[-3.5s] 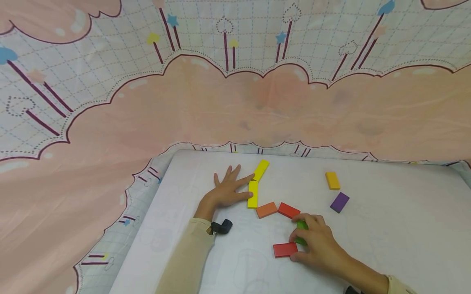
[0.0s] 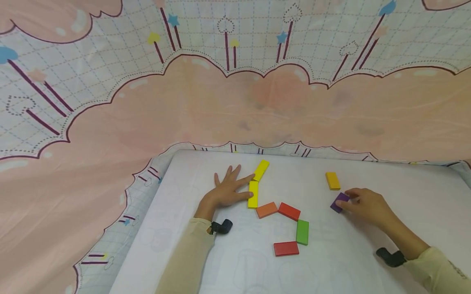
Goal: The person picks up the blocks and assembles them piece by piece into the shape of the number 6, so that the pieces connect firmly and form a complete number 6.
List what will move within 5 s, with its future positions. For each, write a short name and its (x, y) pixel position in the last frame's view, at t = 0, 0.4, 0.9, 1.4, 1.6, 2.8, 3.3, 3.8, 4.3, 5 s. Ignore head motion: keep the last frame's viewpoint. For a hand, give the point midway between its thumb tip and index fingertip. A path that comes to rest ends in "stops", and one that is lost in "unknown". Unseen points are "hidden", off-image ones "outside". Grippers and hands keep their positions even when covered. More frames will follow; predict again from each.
purple block: (339, 203) (339, 204) (337, 204) (318, 207) (310, 209) (266, 231) (263, 237) (262, 241) stops
right hand: (336, 200) (336, 203) (331, 200) (312, 202) (304, 204) (260, 226) (256, 232) (253, 236) stops

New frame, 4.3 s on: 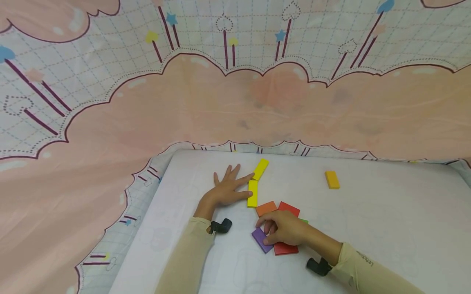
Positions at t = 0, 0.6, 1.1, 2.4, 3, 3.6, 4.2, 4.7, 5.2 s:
golden yellow block: (333, 180) (333, 180) (333, 180) (333, 180) (333, 180) (332, 177) (334, 179) (326, 183) (297, 196)
right hand: (254, 236) (254, 236) (254, 236) (280, 196) (312, 174) (321, 173) (323, 175) (316, 178) (289, 191)

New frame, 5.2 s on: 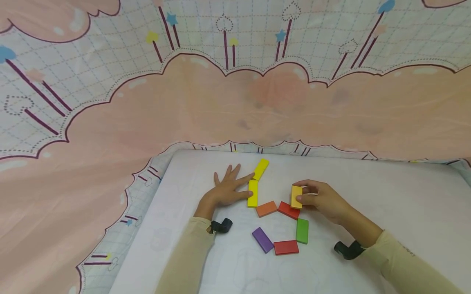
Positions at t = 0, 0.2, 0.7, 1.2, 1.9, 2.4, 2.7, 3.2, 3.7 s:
golden yellow block: (297, 197) (287, 202) (264, 209) (253, 214) (252, 218) stops
right hand: (289, 192) (279, 196) (259, 205) (248, 209) (247, 215) (247, 216) (247, 216) (248, 217) (259, 209)

